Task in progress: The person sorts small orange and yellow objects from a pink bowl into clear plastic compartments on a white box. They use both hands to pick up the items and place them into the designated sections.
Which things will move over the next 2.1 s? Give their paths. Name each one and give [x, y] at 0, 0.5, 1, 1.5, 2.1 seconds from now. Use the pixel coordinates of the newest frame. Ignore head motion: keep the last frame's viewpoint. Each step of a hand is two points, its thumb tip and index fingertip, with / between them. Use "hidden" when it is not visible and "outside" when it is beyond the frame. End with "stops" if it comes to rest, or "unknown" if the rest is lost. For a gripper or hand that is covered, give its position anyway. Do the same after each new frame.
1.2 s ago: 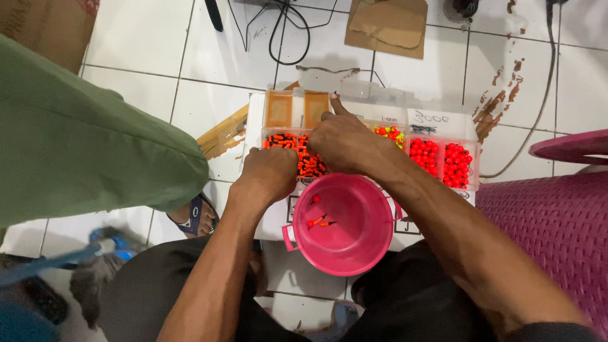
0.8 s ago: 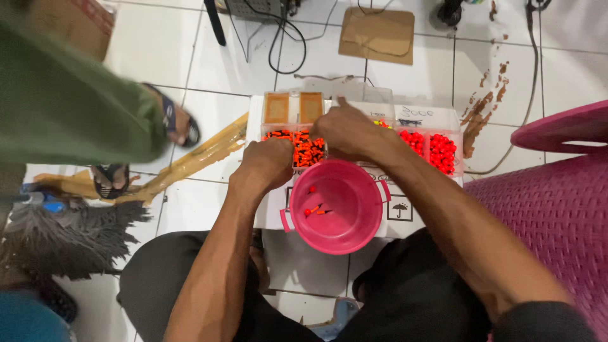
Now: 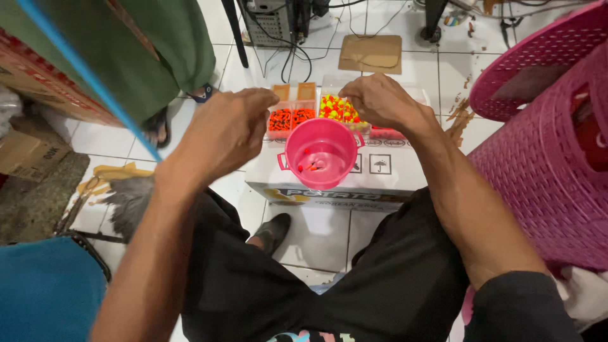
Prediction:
left hand: [257, 112]/[273, 108] [265, 115]/[273, 109] [264, 123]/[276, 114] [283, 118]/[289, 114] [276, 128]/[282, 128]
right hand: [360, 94]/[343, 96] [375, 103]/[376, 109] [396, 111]/[393, 115] [351, 108]/[352, 112] [349, 119]/[348, 126]

